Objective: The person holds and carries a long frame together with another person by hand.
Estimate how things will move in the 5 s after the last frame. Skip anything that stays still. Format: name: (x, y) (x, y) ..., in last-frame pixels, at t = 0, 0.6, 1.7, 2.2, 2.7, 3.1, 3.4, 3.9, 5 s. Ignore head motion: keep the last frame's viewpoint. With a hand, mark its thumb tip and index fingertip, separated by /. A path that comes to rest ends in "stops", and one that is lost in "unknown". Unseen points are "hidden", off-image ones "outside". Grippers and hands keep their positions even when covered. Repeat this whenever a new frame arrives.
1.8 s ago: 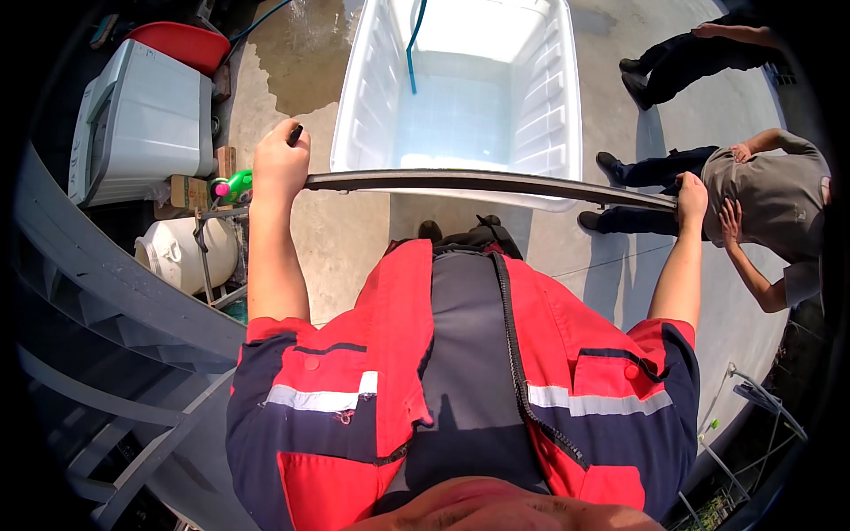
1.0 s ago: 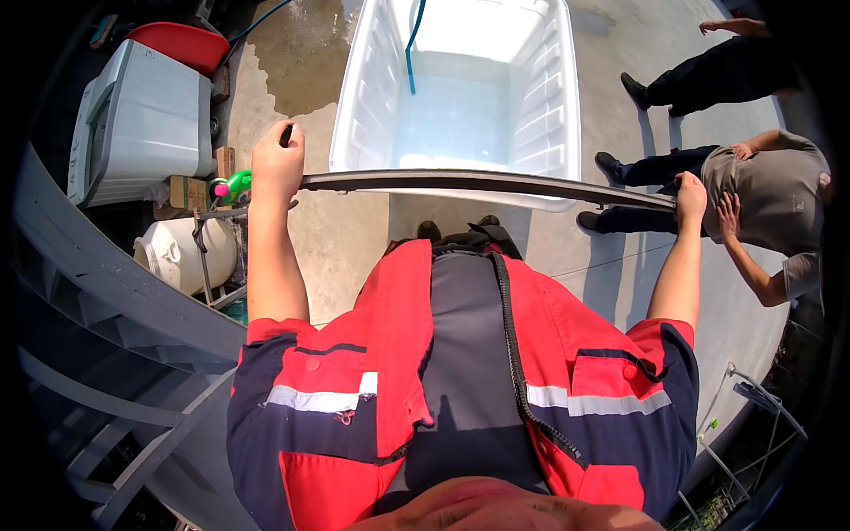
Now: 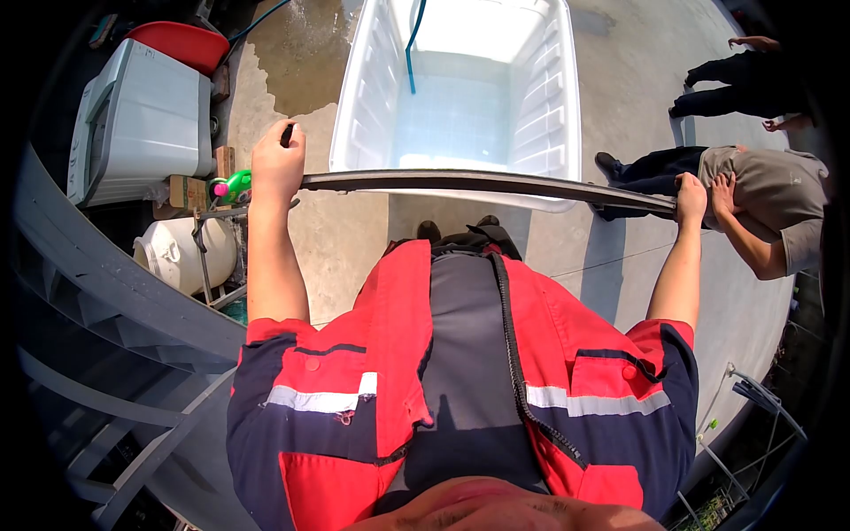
long black rectangular frame panel: (489, 181) (525, 185) (537, 190) (544, 196) (545, 200) (553, 204) (547, 204) stops
left hand: (297, 127)/(293, 125) (292, 126)/(290, 126) (288, 127)/(285, 137) (285, 126)/(285, 132) (287, 127)/(288, 138) (292, 129)/(292, 144) (285, 129)/(285, 140) (287, 134)/(280, 145) (291, 138)/(289, 149)
right hand: (684, 176)/(677, 181) (687, 174)/(681, 177) (687, 181)/(679, 182) (690, 186)/(679, 185) (692, 191)/(681, 189) (695, 196)/(684, 193) (692, 198)/(681, 195) (691, 203)/(681, 198) (686, 195)/(676, 190)

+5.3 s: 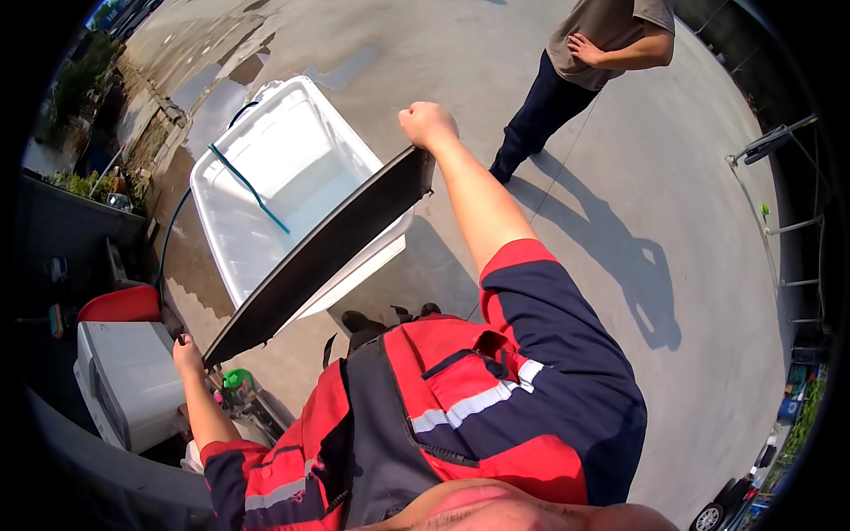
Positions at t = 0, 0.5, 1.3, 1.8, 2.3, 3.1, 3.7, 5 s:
long black rectangular frame panel: (320, 255) (304, 264) (300, 268) stops

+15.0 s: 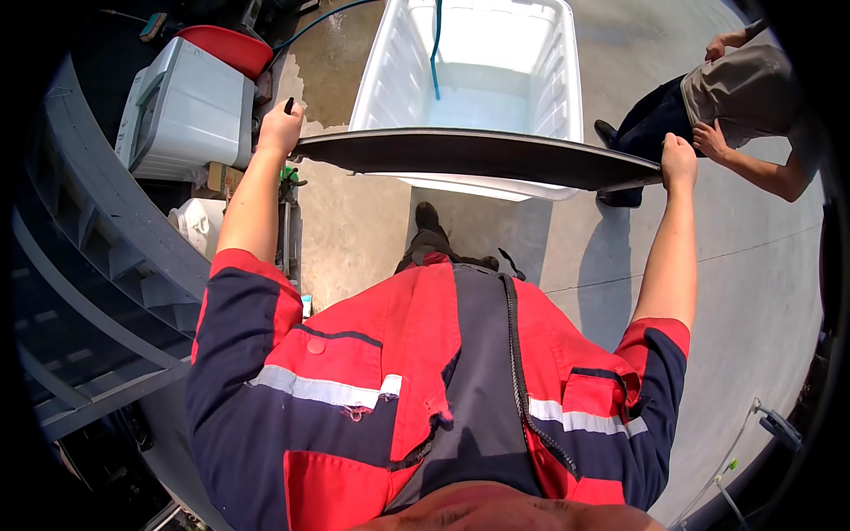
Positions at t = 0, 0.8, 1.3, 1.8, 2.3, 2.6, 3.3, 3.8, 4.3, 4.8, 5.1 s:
long black rectangular frame panel: (479, 153) (481, 152) (481, 153) (480, 153) (478, 150) (479, 151) (482, 154) (503, 156) stops

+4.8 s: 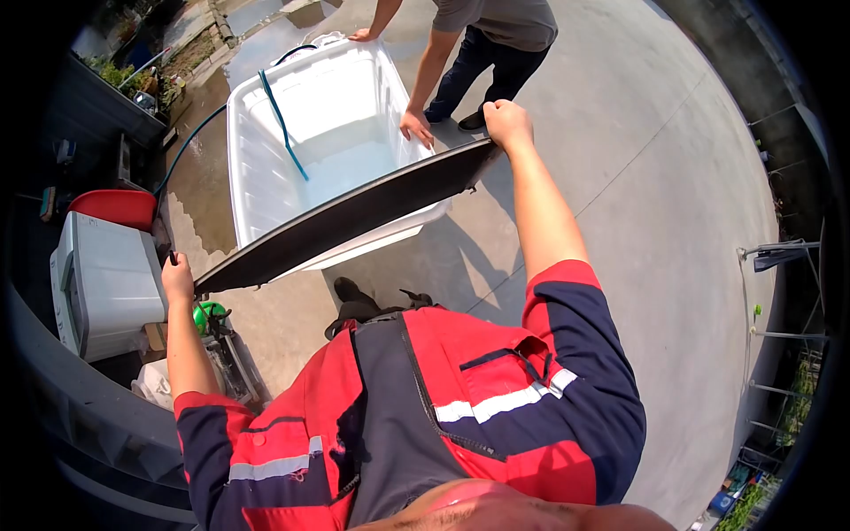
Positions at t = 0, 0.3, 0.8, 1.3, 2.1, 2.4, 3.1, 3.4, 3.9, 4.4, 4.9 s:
long black rectangular frame panel: (351, 215) (351, 214) (341, 217) (332, 221) stops

